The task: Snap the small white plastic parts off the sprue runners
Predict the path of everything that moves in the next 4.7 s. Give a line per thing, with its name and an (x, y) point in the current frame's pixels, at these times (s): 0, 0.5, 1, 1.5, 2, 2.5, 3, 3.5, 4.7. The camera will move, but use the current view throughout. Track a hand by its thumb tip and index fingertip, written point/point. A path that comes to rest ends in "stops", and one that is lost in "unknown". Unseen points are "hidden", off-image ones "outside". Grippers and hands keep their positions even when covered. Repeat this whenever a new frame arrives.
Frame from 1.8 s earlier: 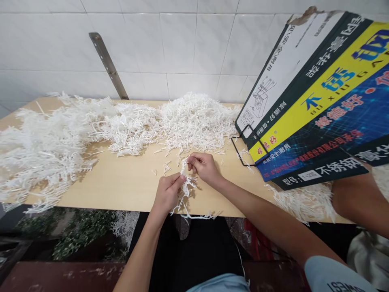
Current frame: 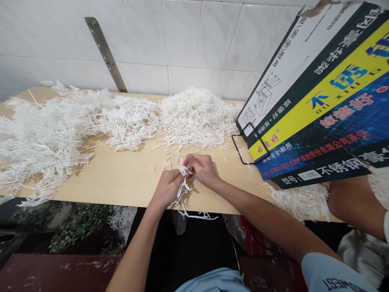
white plastic sprue runner: (184, 183) (179, 184) (181, 187) (182, 188) (182, 187) (183, 186) (183, 185) (176, 182) (176, 179)
left hand: (186, 174)/(182, 186) (182, 171)/(179, 181) (184, 173)/(179, 184) (186, 176)/(180, 187) (187, 173)/(180, 186) (185, 171)/(180, 183) (186, 172)/(181, 185) (174, 164)/(174, 174) (179, 165)/(179, 170)
right hand: (192, 147)/(189, 161) (183, 175)/(176, 165) (186, 155)/(183, 145) (187, 155)/(188, 163) (190, 151)/(191, 158) (179, 164)/(182, 171) (181, 161)/(177, 162) (190, 151)/(185, 152) (184, 164)/(192, 171)

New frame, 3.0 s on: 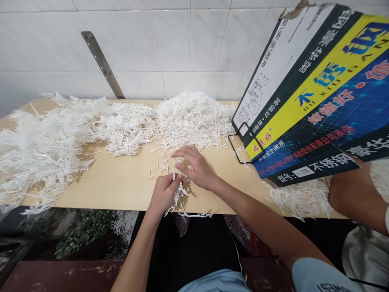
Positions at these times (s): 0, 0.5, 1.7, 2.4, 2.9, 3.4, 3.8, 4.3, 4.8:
white plastic sprue runner: (179, 188) (172, 185) (173, 182) (172, 187) (173, 187) (179, 182) (177, 184) (178, 185) (175, 182)
left hand: (182, 175)/(177, 188) (170, 168)/(170, 178) (175, 168)/(175, 173) (176, 174)/(169, 187) (176, 174)/(168, 187) (179, 172)/(173, 184) (177, 169)/(173, 182) (178, 172)/(175, 184) (175, 171)/(175, 179)
right hand: (175, 165)/(172, 166) (185, 154)/(180, 155) (180, 166)/(187, 173) (190, 151)/(189, 160) (194, 146)/(190, 153) (186, 156)/(187, 163) (179, 165)/(176, 166) (179, 167)/(180, 170) (176, 168)/(174, 167)

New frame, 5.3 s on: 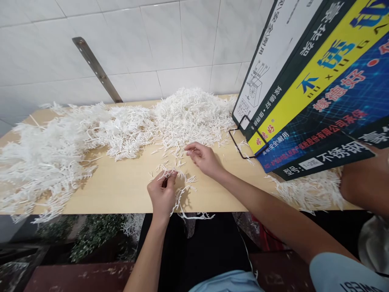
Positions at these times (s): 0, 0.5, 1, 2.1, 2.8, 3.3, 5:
white plastic sprue runner: (176, 187) (174, 188) (168, 187) hidden hidden hidden hidden
tangled bunch of white plastic sprues: (125, 130) (125, 130) (125, 130) (125, 130) (125, 130) (125, 130) (100, 123)
left hand: (174, 172)/(175, 179) (174, 171)/(175, 178) (163, 168)/(162, 174) (122, 231)/(104, 228) (181, 165)/(161, 157) (174, 164)/(173, 159) (55, 90)/(55, 93)
right hand: (188, 148)/(186, 149) (195, 142)/(191, 149) (184, 162)/(186, 167) (178, 196)/(173, 201) (214, 132)/(210, 131) (207, 147)/(207, 151) (199, 142)/(193, 142)

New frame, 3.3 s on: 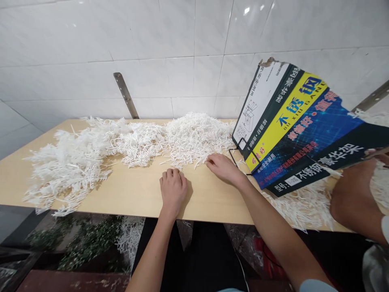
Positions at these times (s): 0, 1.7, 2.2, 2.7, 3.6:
tangled bunch of white plastic sprues: (137, 141) (122, 135) (112, 137) (100, 139) (111, 146)
left hand: (181, 174)/(179, 171) (101, 110)/(98, 111) unknown
right hand: (210, 162)/(209, 166) (203, 157)/(197, 157) (202, 158)/(197, 159) (203, 158)/(198, 159) (136, 178)/(133, 176)

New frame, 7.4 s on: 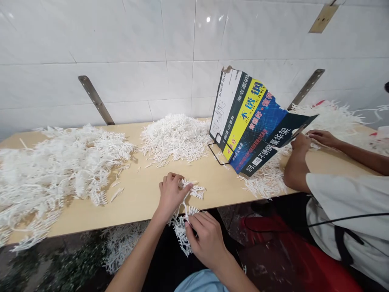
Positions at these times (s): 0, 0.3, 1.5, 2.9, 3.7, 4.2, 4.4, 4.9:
white plastic sprue runner: (185, 213) (185, 215) (181, 201) (185, 203) (183, 200) (185, 204) stops
left hand: (190, 183)/(184, 180) (189, 186)/(186, 180) (182, 181)/(179, 176) (185, 186)/(185, 191) (180, 178)/(181, 177) (188, 182)/(192, 185) (188, 184)/(190, 189) (188, 181)/(189, 183)
right hand: (189, 222)/(189, 232) (208, 214)/(201, 208) (185, 177)/(183, 175) (195, 170)/(194, 176) (189, 173)/(190, 175) (188, 176)/(189, 180) (205, 163)/(201, 168) (187, 179)/(185, 181)

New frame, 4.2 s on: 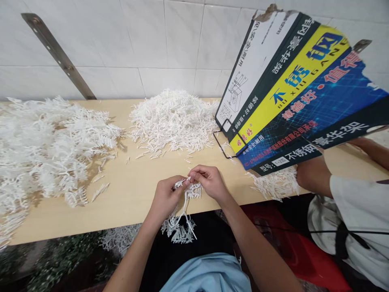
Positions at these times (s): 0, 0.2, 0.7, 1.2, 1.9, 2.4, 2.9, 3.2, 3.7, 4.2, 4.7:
left hand: (189, 181)/(193, 182) (188, 183)/(190, 188) (188, 179)/(189, 179) (189, 180)/(189, 180) (189, 182)/(190, 189) (187, 182)/(188, 190) (186, 180)/(186, 189) (186, 177)/(187, 182) (186, 179)/(188, 180) (185, 180)/(181, 167) (188, 179)/(187, 182)
right hand: (189, 173)/(189, 177) (211, 157)/(205, 163) (187, 177)/(185, 179) (193, 169)/(193, 173) (190, 177)/(192, 179) (187, 178)/(190, 182) (205, 162)/(205, 169) (233, 219)/(231, 224) (188, 169)/(184, 172) (179, 180)/(180, 178) (186, 176)/(184, 172)

